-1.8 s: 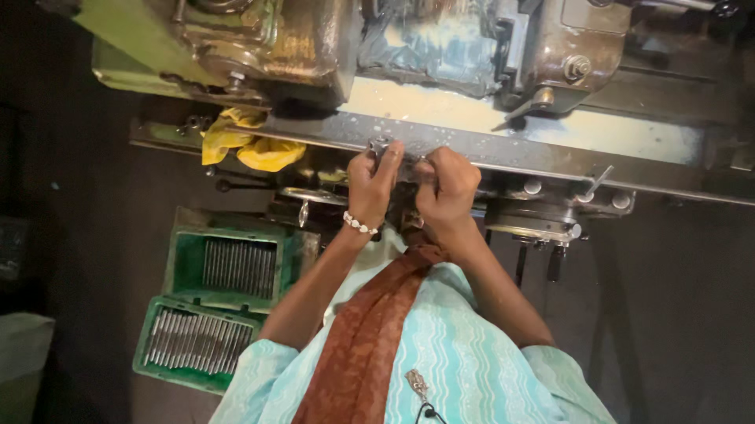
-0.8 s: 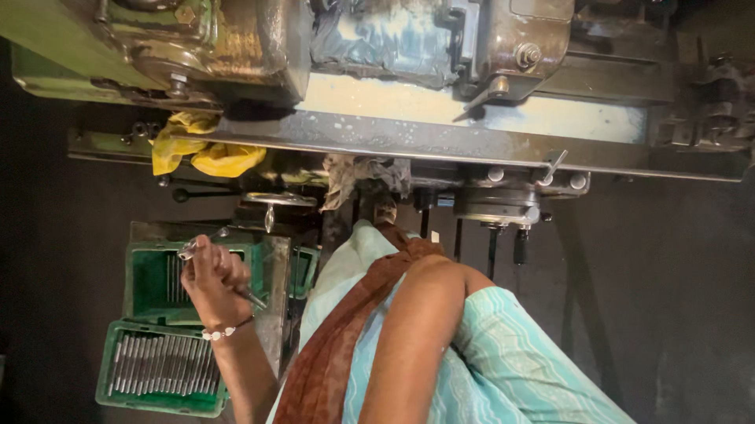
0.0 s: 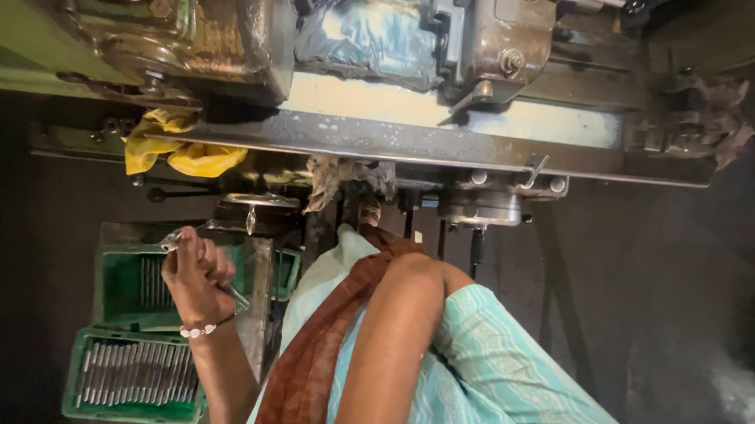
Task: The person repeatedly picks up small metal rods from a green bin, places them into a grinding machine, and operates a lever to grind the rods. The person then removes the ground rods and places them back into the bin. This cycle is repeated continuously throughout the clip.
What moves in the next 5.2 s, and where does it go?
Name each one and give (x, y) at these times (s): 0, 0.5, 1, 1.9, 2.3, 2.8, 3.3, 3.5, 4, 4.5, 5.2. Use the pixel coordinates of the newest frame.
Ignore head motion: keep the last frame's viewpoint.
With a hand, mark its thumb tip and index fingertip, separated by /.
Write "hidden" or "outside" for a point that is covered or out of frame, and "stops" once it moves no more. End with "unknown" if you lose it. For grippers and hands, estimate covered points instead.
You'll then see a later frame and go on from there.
small steel rod: (215, 277) (227, 246) (315, 82) (331, 5) outside outside outside outside outside outside hidden
small steel rod: hidden hidden hidden hidden outside outside outside outside outside (245, 52) (261, 255)
small metal ring clamp: (172, 240) (207, 228) (276, 33) hidden hidden outside outside outside outside hidden hidden
small metal ring clamp: hidden hidden hidden hidden outside outside outside outside (265, 2) (238, 31) (258, 250)
left hand: (183, 232)/(194, 260) (226, 222)/(231, 246) (300, 38)/(297, 41) outside outside outside outside outside outside (255, 36)/(250, 39) (271, 234)/(270, 237)
right hand: (294, 406)/(268, 389) (309, 352)/(273, 331) outside/(570, 1) (567, 28)/(586, 25) outside outside outside outside outside (531, 191)/(541, 188) (349, 214)/(349, 217)

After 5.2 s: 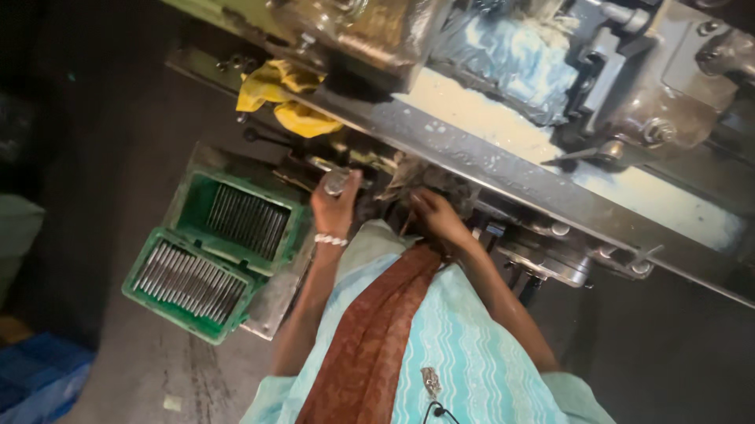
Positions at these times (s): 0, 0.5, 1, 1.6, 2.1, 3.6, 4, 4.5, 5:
small steel rod: (335, 188) (346, 218) (355, 218) (372, 211) (296, 153) hidden hidden hidden hidden
small steel rod: hidden hidden hidden hidden hidden (385, 173) (400, 195) (403, 201) (400, 190)
small metal ring clamp: (335, 183) (350, 215) (383, 226) (374, 167) hidden (425, 161) (419, 159) (438, 197) (408, 153)
left hand: (355, 174)/(350, 177) (371, 209)/(357, 212) (393, 215)/(380, 221) (373, 168)/(379, 179) (314, 154)/(303, 142) (388, 163)/(393, 156) (404, 155)/(421, 161) (429, 212)/(430, 186) (395, 155)/(408, 181)
right hand: (417, 197)/(413, 201) (389, 208)/(383, 220) (402, 213)/(402, 222) (389, 164)/(393, 162) (494, 188)/(499, 185) (433, 151)/(436, 151) (437, 170)/(440, 164) (450, 193)/(444, 199) (459, 167)/(456, 165)

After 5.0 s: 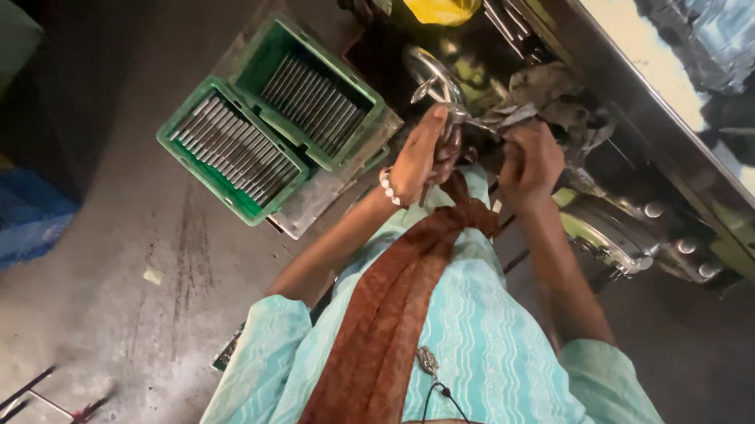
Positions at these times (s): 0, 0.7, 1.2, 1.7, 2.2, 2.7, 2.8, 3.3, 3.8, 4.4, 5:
small steel rod: (436, 159) (463, 129) (465, 128) (448, 119) (458, 105) (462, 106) (463, 101) (464, 95) (474, 95) (485, 106) (466, 127)
small metal ring clamp: (455, 113) (474, 106) (471, 113) (456, 105) (468, 93) (472, 91) (472, 88) (473, 82) (486, 77) (498, 90) (498, 75)
small metal key wrench: (495, 130) (516, 136) (521, 163) (506, 145) (506, 129) (514, 120) (507, 122) (506, 114) (527, 111) (537, 127) (599, 160)
left hand: (439, 114)/(448, 149) (497, 136)/(470, 107) (501, 148)/(465, 149) (481, 131)/(469, 133) (479, 101)/(460, 131) (497, 95)/(467, 126) (497, 92)/(460, 125) (495, 94)/(465, 123) (506, 84)/(480, 113) (521, 101)/(487, 130) (508, 100)/(501, 101)
right hand: (514, 141)/(514, 139) (504, 146)/(521, 134) (514, 153)/(545, 164) (509, 140)/(514, 148) (507, 132)/(513, 129) (514, 122)/(522, 126) (512, 121)/(519, 128) (509, 120)/(515, 125) (540, 109)/(535, 125) (552, 126)/(539, 136) (610, 148)/(593, 152)

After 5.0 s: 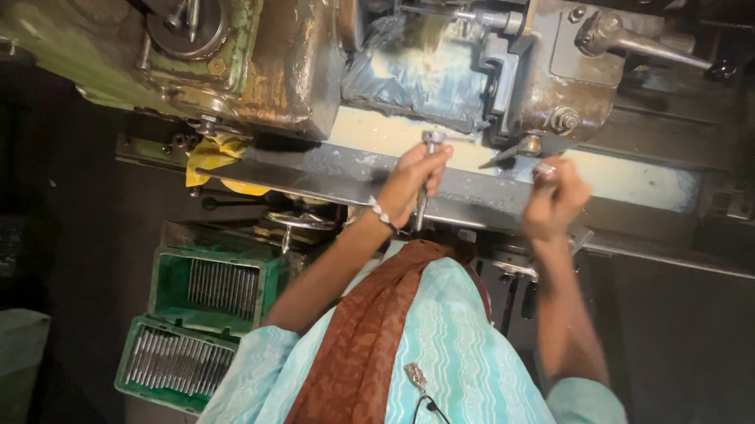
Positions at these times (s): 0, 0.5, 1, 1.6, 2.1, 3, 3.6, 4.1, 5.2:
small steel rod: (427, 11) (427, 11) (427, 11) (427, 11) (427, 11) outside outside outside (420, 29)
small steel rod: (425, 183) (397, 97) (414, 65) (409, 62) (441, 45) (430, 14) (442, 7) outside (427, 2)
steel lever with black knob: (661, 51) (623, 72) (657, 54) (653, 51) (640, 62) (647, 59) (659, 66) (645, 58) (649, 27)
small metal ring clamp: hidden (395, 9) (395, 9) (395, 9) (395, 9) (393, 14) (397, 15) (391, 4) (371, 25)
small metal ring clamp: (433, 138) (386, 56) (395, 39) (405, 18) (403, 11) outside outside hidden hidden
left hand: (447, 152)/(445, 154) (402, 58)/(399, 62) (426, 24)/(418, 34) (420, 23)/(416, 29) (431, 19)/(429, 17) (409, 4)/outside outside outside (378, 18)/(388, 23)
right hand: (545, 160)/(538, 167) (649, 89)/(681, 80) (682, 82)/(696, 60) (681, 87)/(690, 79) (669, 84)/(683, 76) (687, 88)/(694, 87) (694, 95)/(703, 90) (679, 96)/(689, 95) (554, 237)/(548, 234)

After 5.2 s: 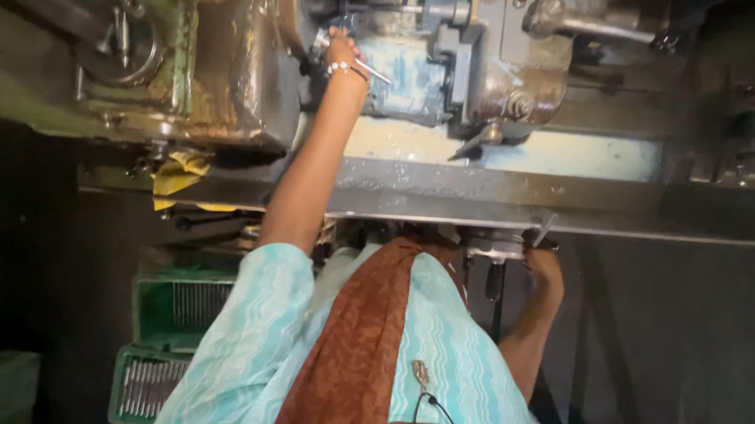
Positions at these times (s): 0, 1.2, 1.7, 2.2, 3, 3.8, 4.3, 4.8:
small steel rod: (360, 65) (283, 311) (262, 290) (266, 250) (227, 229) hidden hidden hidden
small steel rod: hidden hidden hidden hidden hidden (239, 286) (338, 235) (344, 227)
small metal ring clamp: (322, 41) (332, 272) (321, 239) (367, 211) hidden hidden (349, 218) (344, 220)
left hand: (336, 25)/(347, 30) (348, 255)/(332, 265) (328, 229)/(323, 241) (317, 232)/(300, 223) (270, 219)/(258, 212) (252, 280)/(244, 275) (338, 220)/(341, 215) (338, 205)/(357, 206)
right hand: (527, 241)/(521, 238) (367, 251)/(366, 259) (348, 238)/(349, 259) (380, 207)/(382, 203) (448, 247)/(446, 239) (419, 232)/(420, 231) (360, 208)/(366, 206) (365, 214)/(367, 208)

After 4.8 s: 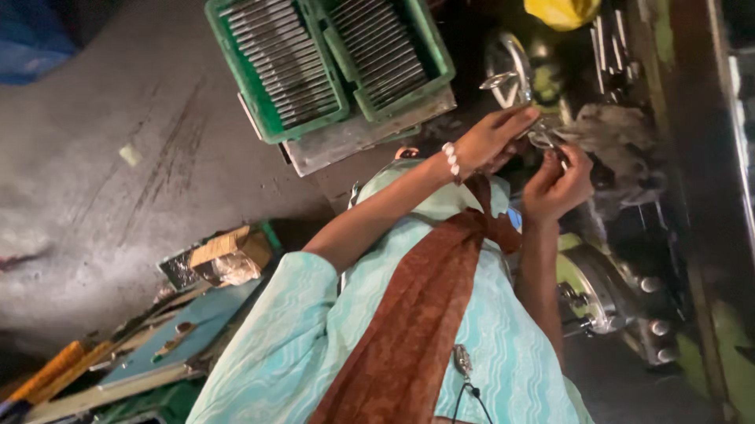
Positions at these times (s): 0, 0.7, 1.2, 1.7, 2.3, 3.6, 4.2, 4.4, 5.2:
small steel rod: (505, 135) (489, 173) (529, 148) (534, 146) (564, 126) (579, 125) (601, 114) (602, 111) (614, 110)
small metal ring clamp: (540, 137) (527, 202) (562, 118) (562, 126) (573, 113) (597, 114) (621, 105) (622, 99) (637, 100)
small metal key wrench: hidden hidden (589, 143) (581, 154) (645, 150) (616, 171) (633, 153) (632, 146) (656, 156)
left hand: (530, 111)/(536, 127) (523, 222)/(537, 194) (554, 97)/(540, 142) (562, 114)/(543, 143) (614, 143)/(568, 149) (611, 144)/(568, 155) (632, 124)/(586, 141) (634, 115)/(588, 137) (652, 126)/(605, 141)
right hand: (556, 147)/(564, 143) (530, 194)/(526, 200) (595, 152)/(600, 143) (579, 158)/(589, 157) (657, 143)/(658, 153) (621, 175)/(620, 174) (623, 157)/(628, 175) (632, 152)/(629, 173) (674, 162)/(646, 170)

